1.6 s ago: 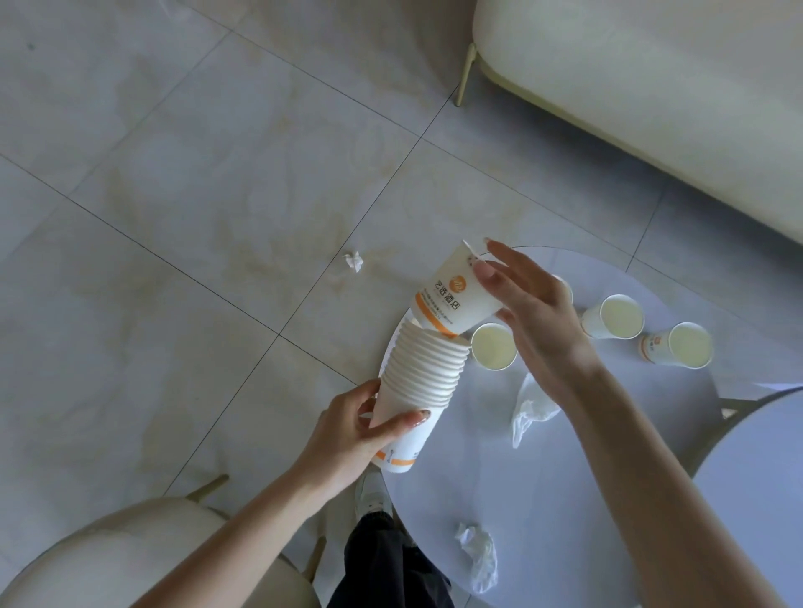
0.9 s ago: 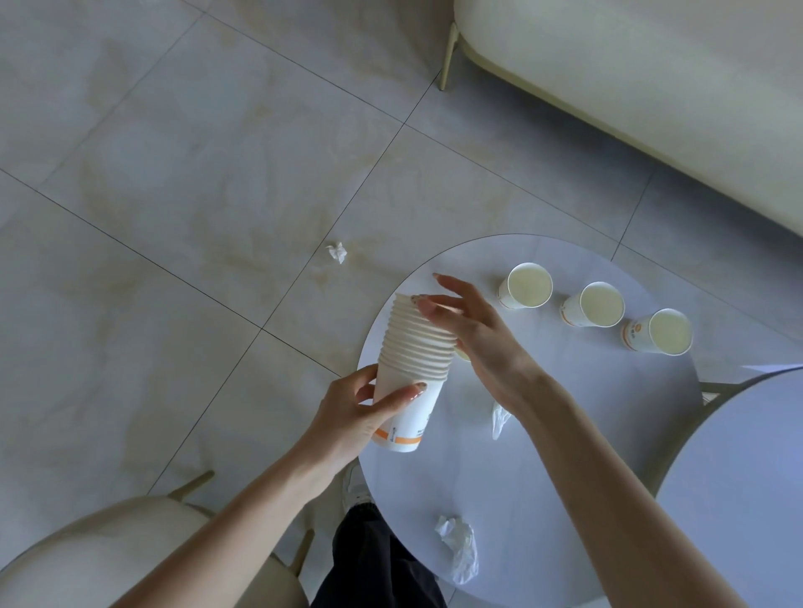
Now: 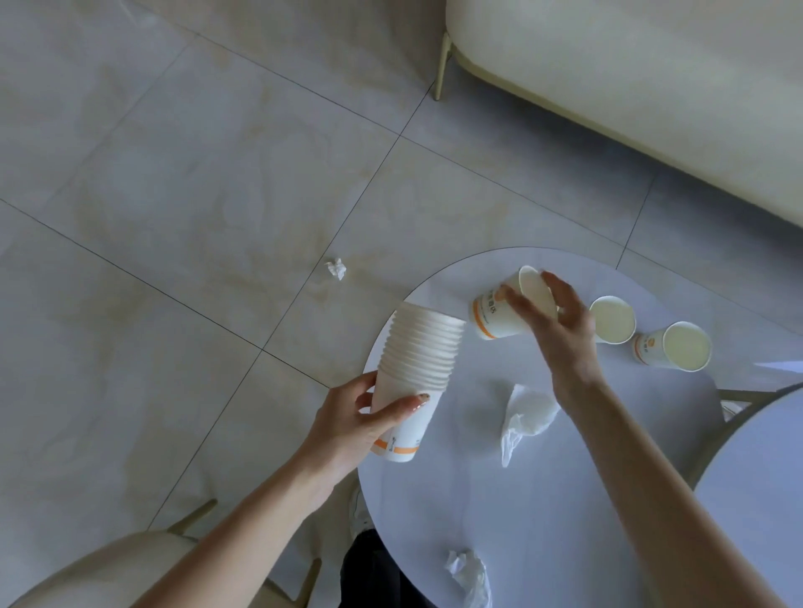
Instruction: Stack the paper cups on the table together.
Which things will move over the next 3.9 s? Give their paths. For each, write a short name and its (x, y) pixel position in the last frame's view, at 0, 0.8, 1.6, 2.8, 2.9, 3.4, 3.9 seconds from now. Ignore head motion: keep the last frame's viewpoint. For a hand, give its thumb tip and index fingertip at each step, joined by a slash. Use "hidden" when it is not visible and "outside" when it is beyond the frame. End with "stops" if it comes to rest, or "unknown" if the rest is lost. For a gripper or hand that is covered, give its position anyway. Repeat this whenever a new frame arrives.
stack of white paper cups: (415, 382) (531, 301) hidden hidden hidden hidden hidden
left hand: (426, 403)/(416, 383) (556, 350)/(517, 306) unknown
right hand: (502, 290)/(533, 272) (644, 78)/(659, 45) unknown

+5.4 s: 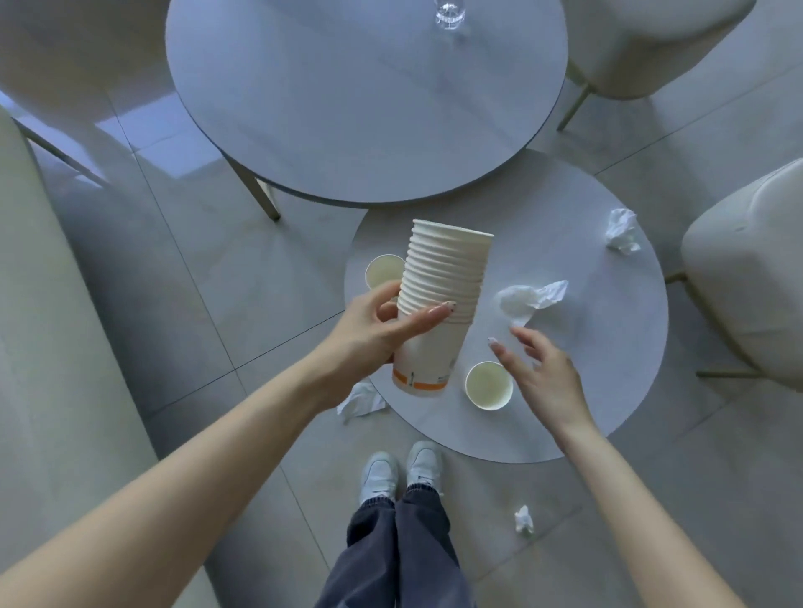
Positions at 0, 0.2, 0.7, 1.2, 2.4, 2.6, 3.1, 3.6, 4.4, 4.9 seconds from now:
stack of white paper cups: (439, 308) (427, 313) (408, 321) (433, 305) (372, 321) (360, 324) (365, 306) (387, 308) (355, 287) (316, 289)
white paper cup with orange band: (488, 385) (488, 385) (495, 364) (492, 205) hidden hidden hidden hidden hidden hidden
white paper cup with orange band: (436, 334) (436, 334) (436, 334) (436, 334) (436, 334) (428, 331) (462, 224) (409, 192) (360, 223) hidden
left hand: (444, 312)/(444, 291) (433, 314)/(433, 301) (419, 321)/(420, 309) (449, 313)/(439, 291) (378, 325)/(380, 308) (366, 328)/(369, 310) (372, 306)/(374, 291) (397, 314)/(393, 289) (360, 293)/(361, 278) (320, 289)/(325, 283)
right hand: (492, 344)/(506, 327) (456, 396)/(492, 356) (484, 363)/(518, 328) (504, 166)/(533, 135) (407, 359)/(443, 297) (414, 350)/(439, 304) (462, 212)/(491, 185) (417, 160)/(446, 124) (403, 198)/(396, 203) (371, 296)/(380, 251)

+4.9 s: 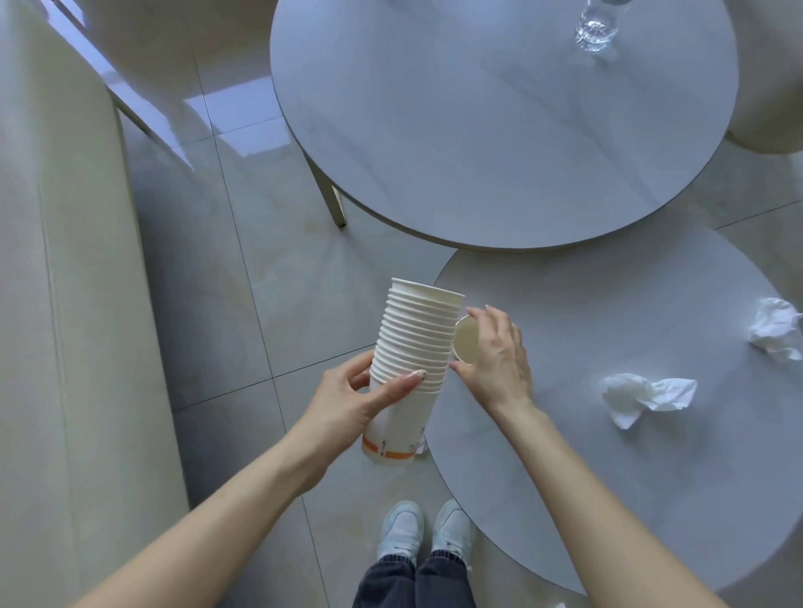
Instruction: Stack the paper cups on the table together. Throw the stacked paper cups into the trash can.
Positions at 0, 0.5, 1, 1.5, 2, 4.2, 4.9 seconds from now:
stack of white paper cups: (409, 370) (431, 349) (478, 167) hidden hidden hidden outside
white paper cup with orange band: (469, 340) (575, 164) hidden hidden hidden hidden hidden
left hand: (419, 377)/(418, 358) (447, 356)/(442, 330) (533, 152)/(506, 42) unknown
right hand: (452, 360)/(471, 307) (591, 123)/(598, 129) unknown

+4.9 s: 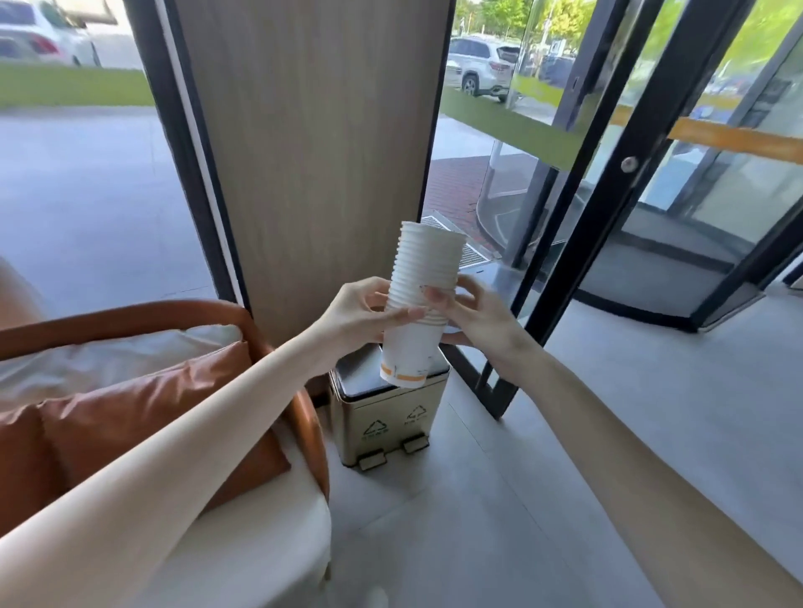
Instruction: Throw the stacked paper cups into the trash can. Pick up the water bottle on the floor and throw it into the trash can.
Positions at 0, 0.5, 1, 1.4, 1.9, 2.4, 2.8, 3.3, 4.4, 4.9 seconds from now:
stack of white paper cups: (419, 305) (399, 206) (379, 185) (379, 187) (379, 197) (376, 229) (371, 252) (373, 290) hidden hidden
left hand: (422, 311)/(411, 296) (401, 208)/(390, 204) (382, 187)/(374, 184) (382, 189)/(375, 185) (382, 197)/(374, 194) (382, 228)/(373, 224) (378, 251)/(365, 245) (371, 249)/(352, 252) unknown
right hand: (425, 292)/(430, 279) (401, 192)/(404, 194) (380, 174)/(381, 174) (380, 176)/(381, 176) (380, 185)/(381, 185) (378, 217)/(379, 214) (374, 241)/(372, 237) (375, 246)/(376, 238) (330, 196)/(308, 192) (241, 319)/(192, 325)

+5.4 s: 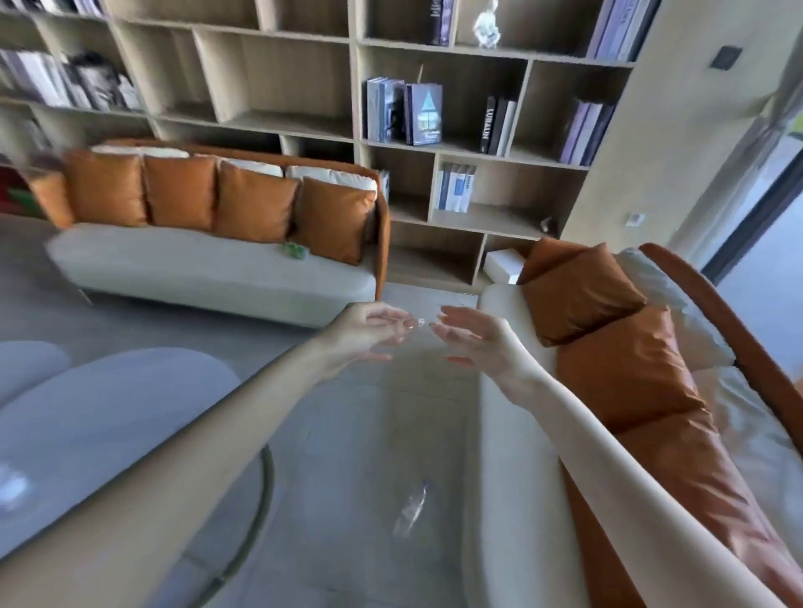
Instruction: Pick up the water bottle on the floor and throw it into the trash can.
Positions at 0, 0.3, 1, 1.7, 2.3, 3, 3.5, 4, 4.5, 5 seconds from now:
clear water bottle with blue cap: (410, 511) (410, 511) (410, 511) (410, 511) (410, 511) (410, 511) (406, 513) (405, 481) (459, 376) (666, 321)
left hand: (415, 323)/(411, 319) (315, 305)/(317, 307) (254, 277)/(254, 282) (353, 383)/(354, 385) (390, 469)/(389, 469) (407, 484)/(406, 488) (407, 490)/(410, 496) (402, 465)/(407, 465) (459, 368)/(470, 359) (689, 286)/(700, 287)
right hand: (436, 328)/(440, 308) (335, 301)/(343, 289) (263, 264)/(267, 261) (364, 376)/(369, 372) (398, 458)/(400, 454) (422, 488)/(429, 488) (413, 491)/(424, 495) (408, 465)/(422, 460) (469, 367)/(486, 356) (700, 297)/(746, 287)

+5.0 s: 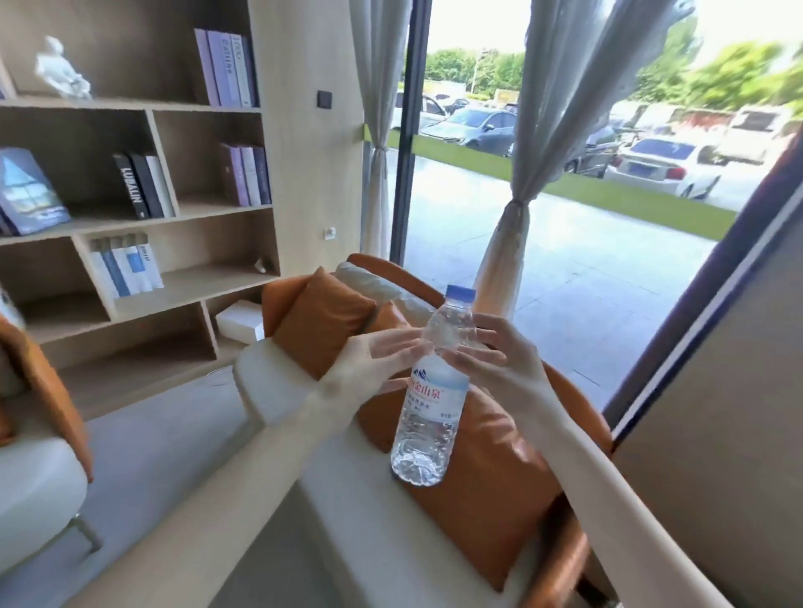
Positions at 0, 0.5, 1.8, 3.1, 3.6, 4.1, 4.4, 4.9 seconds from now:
clear water bottle with blue cap: (434, 390) (794, 501) outside outside outside stops
left hand: (431, 348)/(431, 333) outside outside outside outside outside outside outside
right hand: (445, 357)/(458, 321) outside outside outside outside outside outside outside

